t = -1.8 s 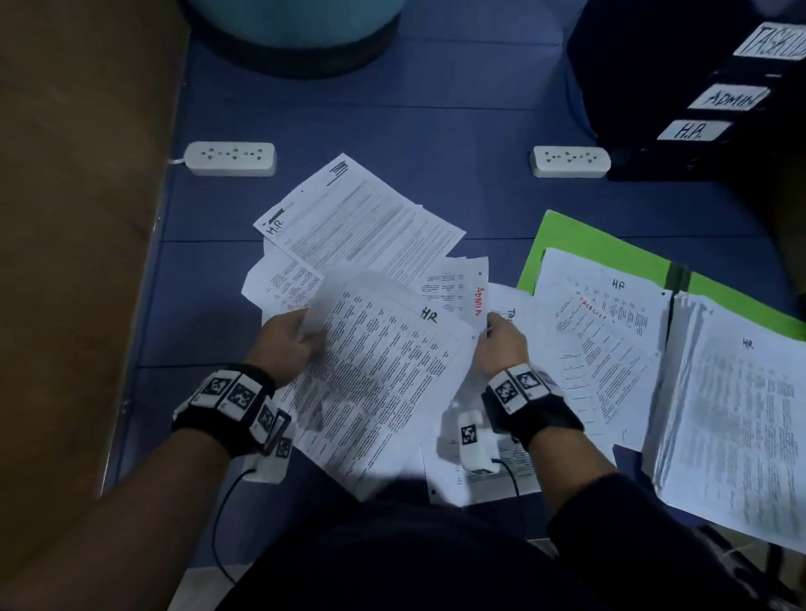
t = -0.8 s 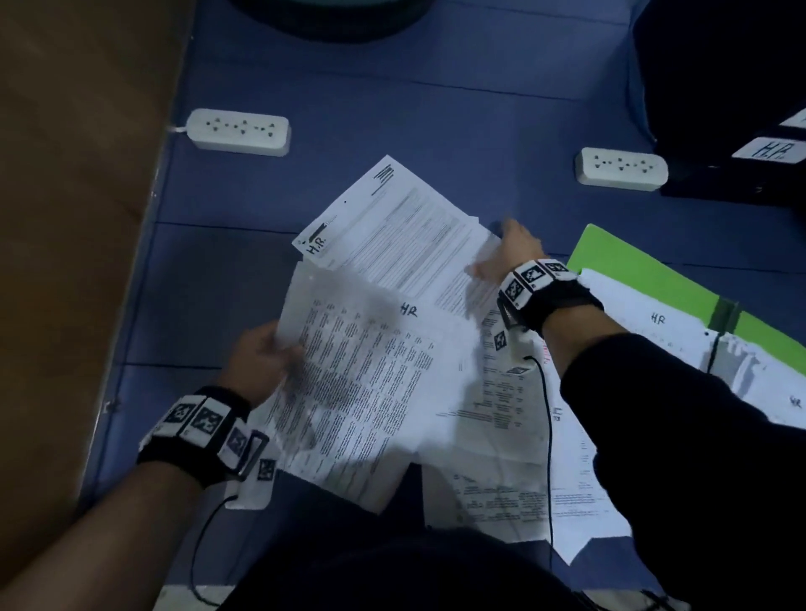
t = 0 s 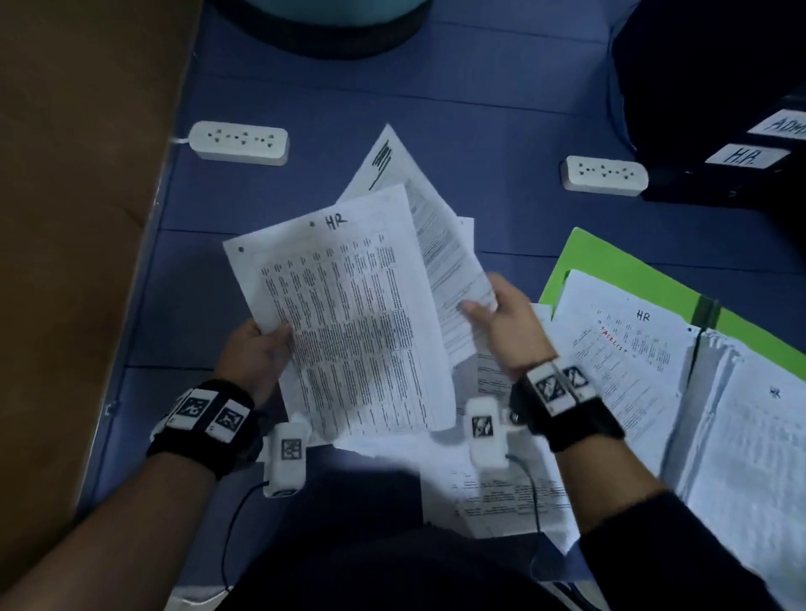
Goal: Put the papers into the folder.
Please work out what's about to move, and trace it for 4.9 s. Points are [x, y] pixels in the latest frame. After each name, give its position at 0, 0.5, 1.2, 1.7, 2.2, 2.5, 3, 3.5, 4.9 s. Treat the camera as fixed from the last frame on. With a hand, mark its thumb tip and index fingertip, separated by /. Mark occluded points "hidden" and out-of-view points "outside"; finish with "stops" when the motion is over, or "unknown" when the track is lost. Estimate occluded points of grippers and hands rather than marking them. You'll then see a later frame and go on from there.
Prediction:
stack of papers marked HR: [346, 321] [335, 360] [345, 325] [355, 331] [481, 312] [490, 282] [450, 357] [354, 376] [366, 384]
single table sheet marked HR: hidden [197, 373] [197, 373] [197, 373] [287, 411] [269, 426] [303, 367] hidden hidden
left hand: [289, 325]/[300, 309] [268, 336]/[263, 336] [278, 318]/[294, 305] [303, 312]/[306, 311] [307, 365]/[287, 303] [269, 346]/[258, 345] [277, 369]/[258, 336] [273, 321]/[275, 325] [305, 350]/[278, 321]
right hand: [463, 303]/[459, 291] [445, 328]/[482, 316] [413, 337]/[402, 332] [412, 325]/[413, 329] [549, 319]/[562, 331] [541, 313]/[541, 323] [510, 360]/[506, 346] [403, 362]/[417, 351] [451, 380]/[460, 367]

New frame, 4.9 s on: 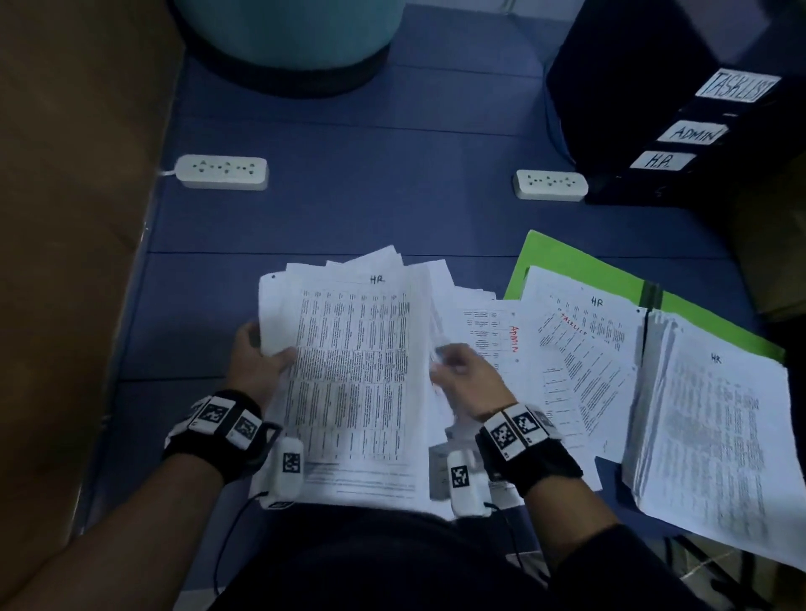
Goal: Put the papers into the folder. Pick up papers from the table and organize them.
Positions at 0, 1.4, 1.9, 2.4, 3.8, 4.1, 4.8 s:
stack of papers marked HR: [353, 378] [383, 335] [512, 299] [475, 375] [730, 441] stops
stack of papers marked ADMIN: [489, 334] [489, 334] [489, 334] [489, 334] [489, 334] [489, 334] [437, 385]
left hand: [294, 351]/[266, 328] [324, 338]/[340, 322] [421, 312]/[417, 282] [398, 375]/[379, 340] [678, 441]/[664, 393] [624, 389]/[619, 357] [388, 406]/[384, 376]
right hand: [430, 366]/[438, 356] [517, 368]/[525, 378] [605, 319]/[618, 300] [545, 354]/[557, 342] [776, 460]/[788, 465] [742, 419]/[742, 407] [510, 399]/[518, 389]

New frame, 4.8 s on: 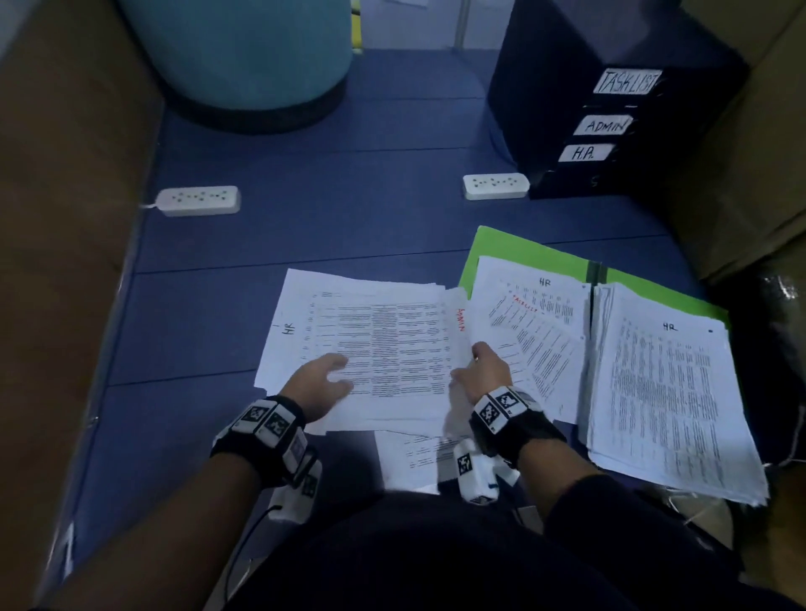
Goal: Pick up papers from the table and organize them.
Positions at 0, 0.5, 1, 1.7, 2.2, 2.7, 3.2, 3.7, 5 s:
stack of papers marked ADMIN: [384, 355] [411, 327] [344, 363] [384, 320] [374, 321] [351, 334] [386, 318] [419, 312] [388, 310]
left hand: [349, 384]/[346, 361] [366, 320]/[352, 258] [302, 321]/[308, 325] [349, 293]/[361, 279] [328, 292]/[330, 254] [307, 312]/[321, 290] [340, 289]/[358, 277] [365, 277]/[382, 265] [322, 285]/[332, 266]
right hand: [462, 371]/[469, 361] [493, 320]/[481, 319] [453, 364]/[462, 344] [468, 311]/[477, 307] [486, 281]/[478, 276] [465, 357]/[473, 342] [534, 323]/[518, 320] [504, 279]/[497, 283] [522, 275]/[514, 264]

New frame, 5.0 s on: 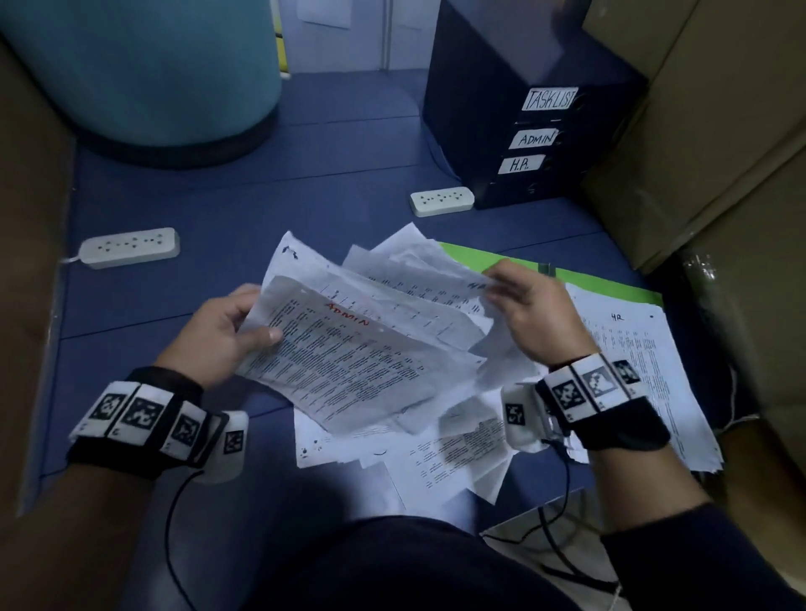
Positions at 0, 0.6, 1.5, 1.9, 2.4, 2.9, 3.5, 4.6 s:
stack of papers marked ADMIN: [365, 353] [382, 345] [448, 304] [441, 351] [435, 349] [427, 354] [424, 339] [406, 341]
left hand: [290, 333]/[299, 313] [303, 310]/[319, 294] [373, 315]/[364, 297] [370, 354]/[343, 310] [357, 343]/[325, 300] [379, 349]/[318, 302] [346, 328]/[340, 313] [337, 368]/[321, 334]
right hand: [487, 295]/[479, 284] [489, 257]/[480, 256] [505, 295]/[513, 276] [484, 324]/[492, 292] [497, 304]/[505, 279] [521, 267]/[521, 273] [475, 310]/[483, 287] [468, 349]/[470, 323]

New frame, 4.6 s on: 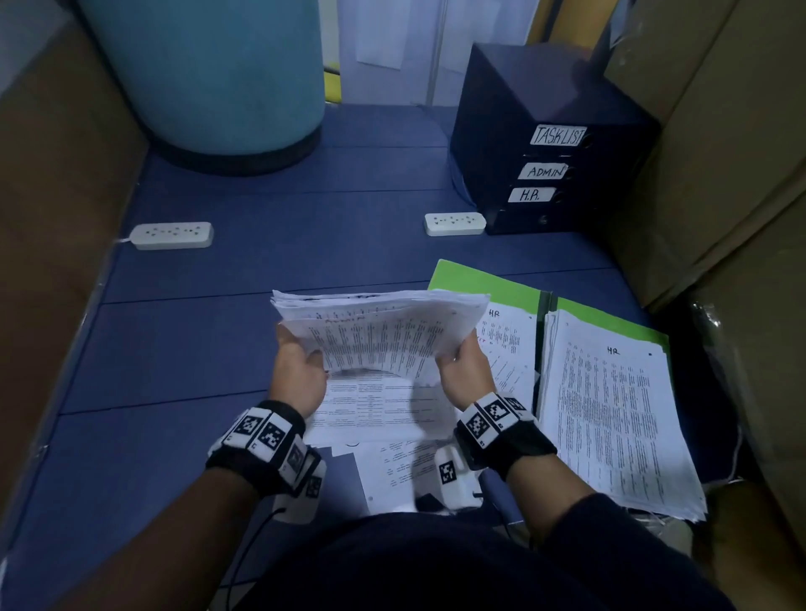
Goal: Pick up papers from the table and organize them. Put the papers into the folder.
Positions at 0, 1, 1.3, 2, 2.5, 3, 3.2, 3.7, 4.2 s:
stack of papers marked ADMIN: [380, 334] [609, 408] stops
stack of TASK LIST papers with smiley: [378, 406] [378, 406] [378, 406] [359, 378] [348, 399] [373, 366] [382, 355] [362, 365] [379, 350]
left hand: [314, 350]/[306, 318] [574, 395]/[553, 353] [492, 352]/[483, 326] [336, 399]/[328, 368] [318, 359]/[324, 357] [340, 338]/[334, 344] [340, 324]/[349, 320] [322, 335]/[337, 328] [337, 321]/[353, 313]
right hand: [443, 353]/[450, 330] [655, 411]/[680, 410] [611, 366]/[616, 358] [422, 387]/[421, 381] [453, 400]/[478, 393] [463, 401]/[443, 377] [472, 364]/[463, 359] [466, 398]/[463, 392] [485, 351]/[482, 357]

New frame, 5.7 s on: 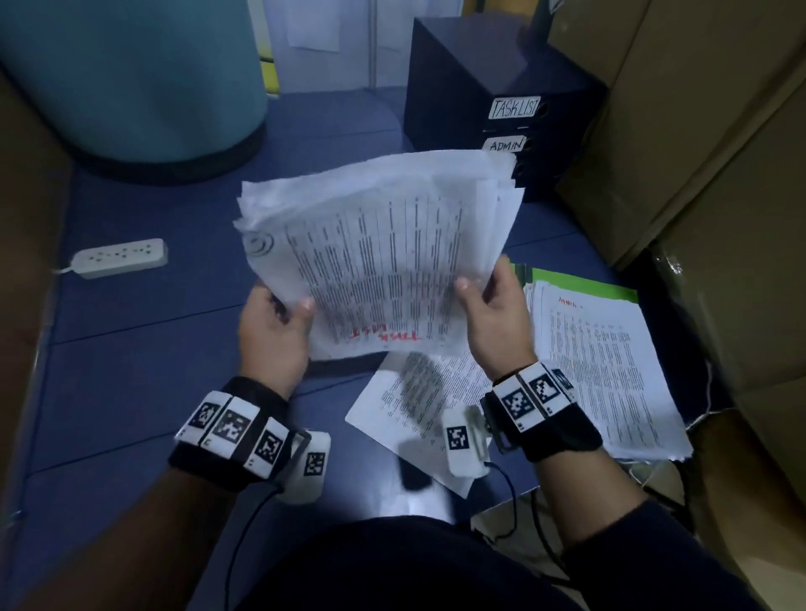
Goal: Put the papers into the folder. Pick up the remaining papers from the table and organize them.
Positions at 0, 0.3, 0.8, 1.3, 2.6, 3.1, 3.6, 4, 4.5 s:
stack of TASK LIST papers with smiley: [380, 258] [388, 338] [449, 305] [590, 365] [607, 358] stops
thin bunch of papers headed TASKLIST: [422, 409] [422, 409] [422, 409] [422, 409] [452, 368] [439, 321] [416, 284] [380, 333] [486, 304]
left hand: [306, 298]/[297, 276] [333, 350]/[324, 330] [394, 311]/[395, 293] [561, 345]/[551, 310] [404, 368]/[387, 345] [390, 328]/[387, 325] [343, 316]/[341, 298] [317, 343]/[287, 310] [396, 326]/[396, 304]
right hand: [460, 280]/[462, 269] [448, 337]/[463, 330] [532, 300]/[533, 292] [664, 357]/[667, 351] [462, 329]/[465, 298] [459, 266]/[465, 259] [454, 290]/[451, 268] [419, 319]/[430, 285] [520, 298]/[524, 282]

